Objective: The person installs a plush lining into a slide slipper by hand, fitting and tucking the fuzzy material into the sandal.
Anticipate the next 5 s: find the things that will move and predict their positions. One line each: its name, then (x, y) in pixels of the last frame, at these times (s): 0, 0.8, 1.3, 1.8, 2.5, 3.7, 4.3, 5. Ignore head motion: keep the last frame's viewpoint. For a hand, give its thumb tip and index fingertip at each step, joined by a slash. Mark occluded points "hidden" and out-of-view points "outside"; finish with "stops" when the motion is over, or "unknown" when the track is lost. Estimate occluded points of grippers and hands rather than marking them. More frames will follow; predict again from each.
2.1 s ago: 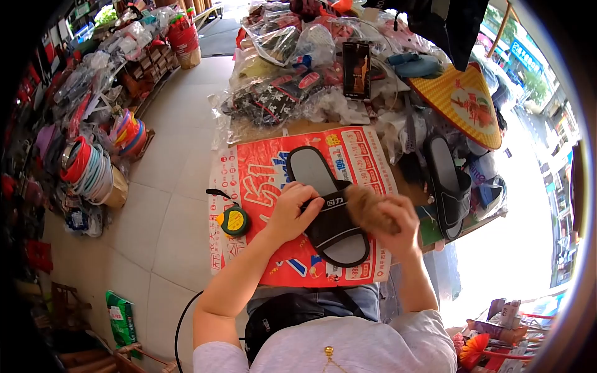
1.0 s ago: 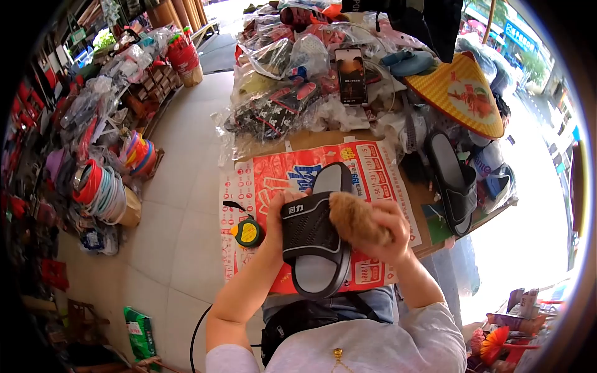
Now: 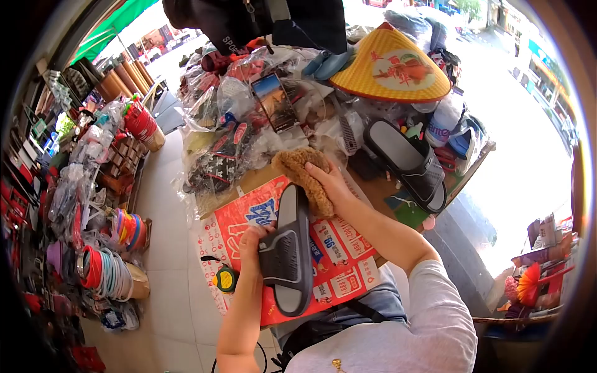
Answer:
black and grey slide slipper: (289, 250) (291, 241) (283, 237) (287, 236) (283, 244) (284, 238) (286, 235) (283, 246)
brown plush lining: (304, 175) (288, 243) (278, 259) (283, 263) (299, 195) (280, 294) (283, 264) (301, 223)
left hand: (246, 232)/(260, 234) (246, 226)/(261, 229) (248, 231)/(261, 230) (246, 224)/(262, 227) (245, 224)/(263, 225) (252, 224)/(267, 225) (246, 224)/(267, 223) (242, 223)/(262, 223)
right hand: (304, 165)/(304, 157) (309, 241)/(297, 221) (302, 258)/(290, 246) (307, 261)/(294, 249) (312, 216)/(304, 198) (308, 294)/(293, 290) (307, 264)/(298, 253) (313, 238)/(309, 217)

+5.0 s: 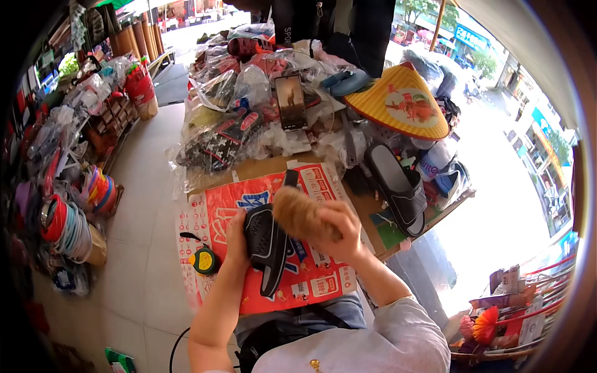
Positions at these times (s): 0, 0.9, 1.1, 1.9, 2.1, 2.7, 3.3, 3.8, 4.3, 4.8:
black and grey slide slipper: (272, 237) (275, 235) (276, 228) (274, 236) (280, 245) (297, 242) (301, 243) (300, 243) (293, 238) (272, 207)
brown plush lining: (302, 215) (306, 203) (276, 271) (309, 191) (280, 226) (309, 190) (325, 214) (335, 218) (347, 212) (299, 217)
left hand: (237, 205)/(256, 210) (241, 206)/(259, 212) (239, 207)/(258, 211) (243, 206)/(259, 214) (247, 210)/(260, 219) (287, 236)/(284, 224) (279, 230)/(286, 221) (276, 227)/(284, 221) (280, 230)/(279, 223) (274, 223)/(264, 222)
right hand: (307, 233)/(314, 210) (312, 224)/(316, 205) (298, 273)/(294, 265) (311, 211)/(313, 188) (301, 235)/(293, 214) (316, 204)/(316, 183) (331, 231)/(336, 211) (337, 240)/(337, 223) (349, 224)/(361, 206) (315, 230)/(313, 211)

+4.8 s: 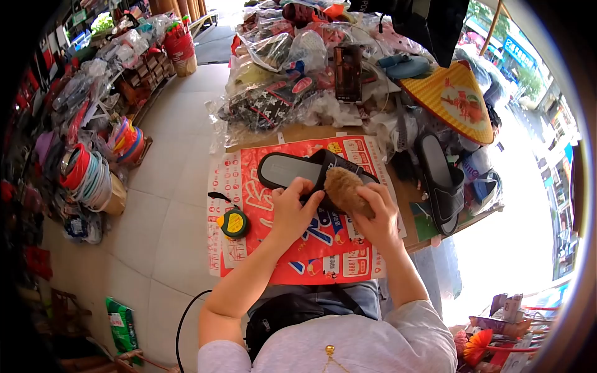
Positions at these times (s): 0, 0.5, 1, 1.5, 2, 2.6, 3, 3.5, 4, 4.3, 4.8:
black and grey slide slipper: (319, 175) (324, 184) (319, 197) (321, 198) (324, 199) stops
brown plush lining: (347, 191) (359, 209) (345, 208) (354, 198) (364, 182) (377, 183) stops
left hand: (319, 193)/(308, 190) (335, 215)/(324, 201) (329, 229)/(325, 199) stops
right hand: (359, 208)/(364, 187) (362, 226)/(378, 208) (359, 224)/(368, 204) (363, 213)/(370, 193) (373, 182)/(365, 160) (388, 181)/(376, 159) stops

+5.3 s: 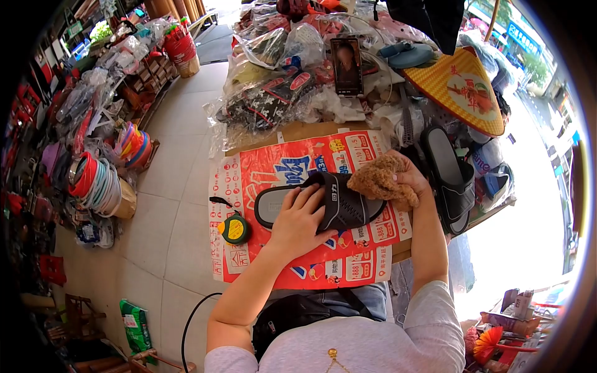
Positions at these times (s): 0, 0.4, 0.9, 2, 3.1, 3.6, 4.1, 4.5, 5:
black and grey slide slipper: (327, 201) (327, 202) hidden hidden hidden hidden hidden (328, 202) (347, 200)
brown plush lining: (382, 180) (382, 180) (382, 180) (381, 180) (381, 180) (381, 180) (381, 180) (387, 172) (299, 199)
right hand: (391, 180)/(378, 158) (391, 180)/(380, 159) (391, 180)/(378, 158) (392, 180)/(380, 158) (391, 180)/(379, 158) (391, 180)/(380, 158) (392, 180)/(379, 158) (399, 174)/(392, 149) (342, 193)/(337, 155)

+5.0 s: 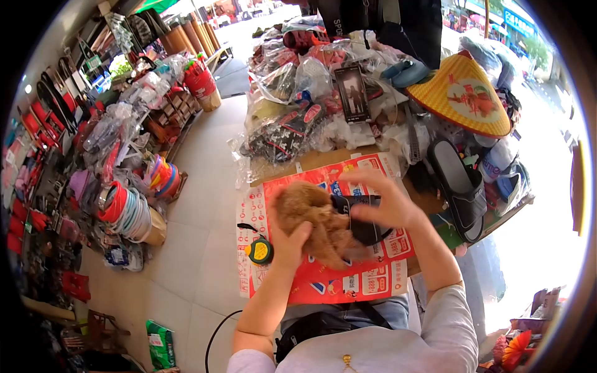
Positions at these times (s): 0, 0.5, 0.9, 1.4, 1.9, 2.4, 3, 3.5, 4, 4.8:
black and grey slide slipper: (354, 218) (345, 223) (343, 223) (341, 225) (340, 224) (350, 221) (357, 216) (352, 219) (354, 220) (368, 212)
brown plush lining: (312, 220) (326, 216) (315, 233) (303, 248) (293, 234) (303, 243) (306, 240) (302, 231) (322, 225) (299, 235)
left hand: (309, 223)/(282, 186) (322, 234)/(322, 205) (305, 237)/(311, 214) (314, 248)/(329, 224) (272, 242)/(287, 225) (275, 228)/(270, 205) (324, 251)/(320, 227) (295, 245)/(301, 234) (317, 236)/(327, 226) (336, 237)/(336, 232)
right hand: (349, 213)/(342, 180) (352, 217)/(350, 197) (351, 217)/(349, 196) (354, 213)/(354, 195) (353, 215)/(350, 196) (359, 212)/(356, 195) (366, 205)/(364, 189) (364, 209)/(363, 190) (359, 212)/(358, 194) (377, 196)/(375, 182)

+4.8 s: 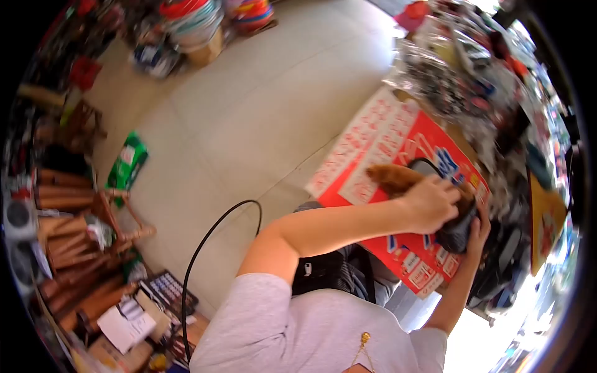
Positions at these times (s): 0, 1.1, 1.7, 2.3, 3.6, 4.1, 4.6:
black and grey slide slipper: (452, 216) (481, 205) (450, 221) (446, 216) (448, 218) (449, 219) (455, 217)
brown plush lining: (410, 183) (429, 192) (416, 187) (435, 190) (444, 196) (444, 192) (438, 193)
left hand: (441, 219)/(442, 214) (449, 224)/(452, 217) stops
right hand: (474, 217)/(474, 202) (494, 217)/(489, 216) (481, 211)/(474, 211) (480, 211)/(476, 212) (481, 213)/(476, 213) (479, 214)/(475, 214) (480, 218)/(477, 216)

